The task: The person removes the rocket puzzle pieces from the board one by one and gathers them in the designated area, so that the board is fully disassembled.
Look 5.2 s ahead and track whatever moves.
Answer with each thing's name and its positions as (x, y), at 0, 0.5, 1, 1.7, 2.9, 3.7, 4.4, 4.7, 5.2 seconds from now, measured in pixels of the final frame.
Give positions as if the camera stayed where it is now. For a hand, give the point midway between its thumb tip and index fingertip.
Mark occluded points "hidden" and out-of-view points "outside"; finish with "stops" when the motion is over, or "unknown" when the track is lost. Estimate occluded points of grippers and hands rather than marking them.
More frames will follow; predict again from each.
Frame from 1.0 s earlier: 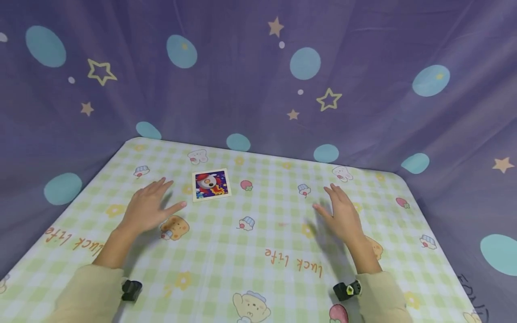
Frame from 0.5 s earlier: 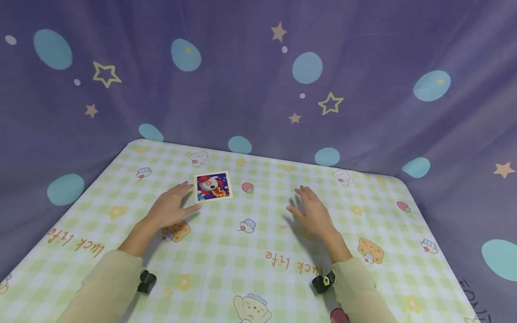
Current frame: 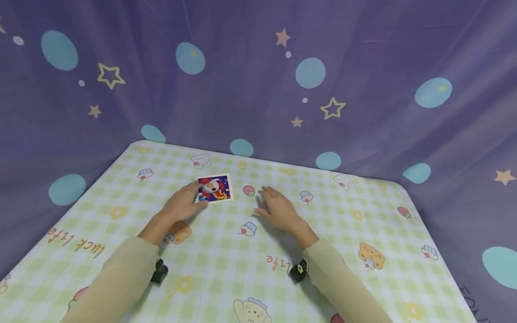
square wooden puzzle board: (214, 188) (213, 189) (224, 195) (248, 209) (259, 237) stops
purple corner puzzle piece: (223, 179) (223, 180) (234, 185) (259, 199) (271, 224) stops
red, white and blue edge puzzle piece: (213, 181) (213, 181) (224, 186) (249, 199) (260, 224) stops
red and purple corner puzzle piece: (203, 181) (203, 181) (214, 186) (239, 198) (249, 222) stops
red and blue edge puzzle piece: (225, 188) (223, 187) hidden hidden hidden hidden (271, 239) stops
left hand: (199, 192) (199, 190) (210, 197) (233, 210) (245, 239) (254, 244) stops
right hand: (251, 200) (220, 197) (221, 199) (245, 216) (257, 247) (262, 243) (265, 232) (263, 230) (264, 228)

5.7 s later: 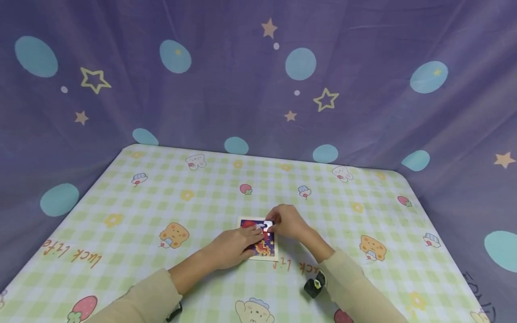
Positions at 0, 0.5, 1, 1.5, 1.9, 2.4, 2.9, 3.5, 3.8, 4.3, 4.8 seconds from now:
purple corner puzzle piece: (271, 222) (269, 223) (270, 224) (276, 226) (296, 228) (320, 227) (330, 227) (333, 227) (333, 227) hidden hidden
right hand: (261, 225) (262, 224) (263, 223) (272, 224) (293, 226) (317, 221) (326, 220) (330, 220) (327, 218) (311, 216) (293, 216)

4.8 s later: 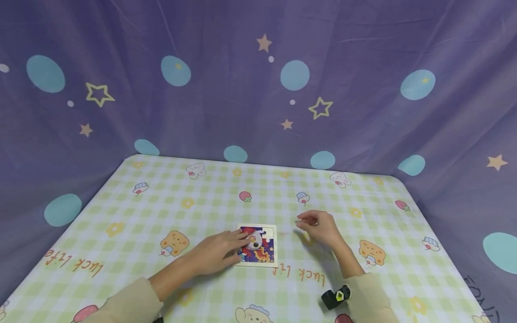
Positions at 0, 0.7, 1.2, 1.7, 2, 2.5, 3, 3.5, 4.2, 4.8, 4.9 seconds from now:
red, white and blue edge puzzle piece: (257, 231) (257, 231) (257, 231) (257, 231) (257, 231) (256, 230) (257, 230) (257, 229) (257, 229) (268, 231) (272, 231)
right hand: (292, 221) (269, 225) (258, 230) (254, 231) (252, 230) (251, 230) (251, 228) (251, 227) (252, 227) (267, 228) (271, 228)

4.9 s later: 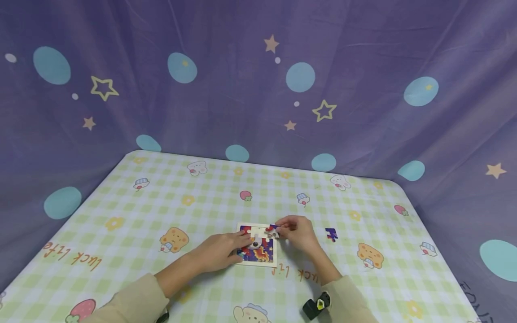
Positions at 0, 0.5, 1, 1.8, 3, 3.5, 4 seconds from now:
red, white and blue edge puzzle piece: (272, 231) (294, 232) (307, 233) (310, 234) stops
right hand: (271, 228) (292, 228) (304, 227) (306, 229) (299, 227) (275, 229) (254, 231)

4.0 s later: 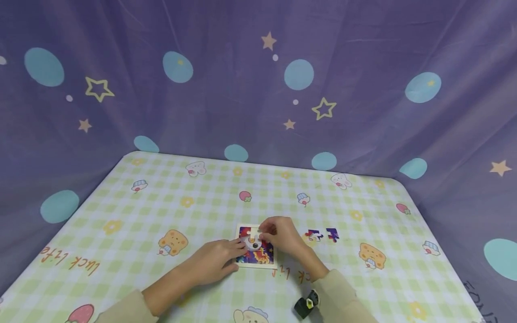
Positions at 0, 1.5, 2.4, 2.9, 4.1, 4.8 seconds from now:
red and purple corner puzzle piece: (245, 231) (245, 231) (245, 231) (252, 231) (291, 231) (293, 231)
right hand: (254, 233) (240, 229) (239, 229) (246, 227) (286, 227) (286, 227)

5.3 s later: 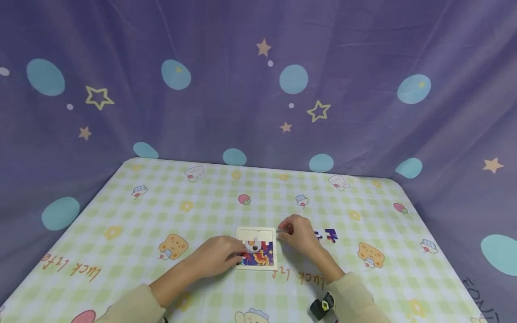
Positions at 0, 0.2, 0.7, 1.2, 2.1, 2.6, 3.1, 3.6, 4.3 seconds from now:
red and blue edge puzzle piece: (267, 247) (267, 247) (267, 247) (267, 246) (267, 246) (267, 245) (283, 246) (306, 247) (336, 249)
left hand: (239, 256) (241, 254) (249, 256) (254, 269) (253, 270) (253, 269) (253, 269) (252, 269) (254, 266)
right hand: (273, 232) (267, 238) (262, 245) (263, 245) (263, 243) (262, 242) (279, 242) (303, 241) (334, 243)

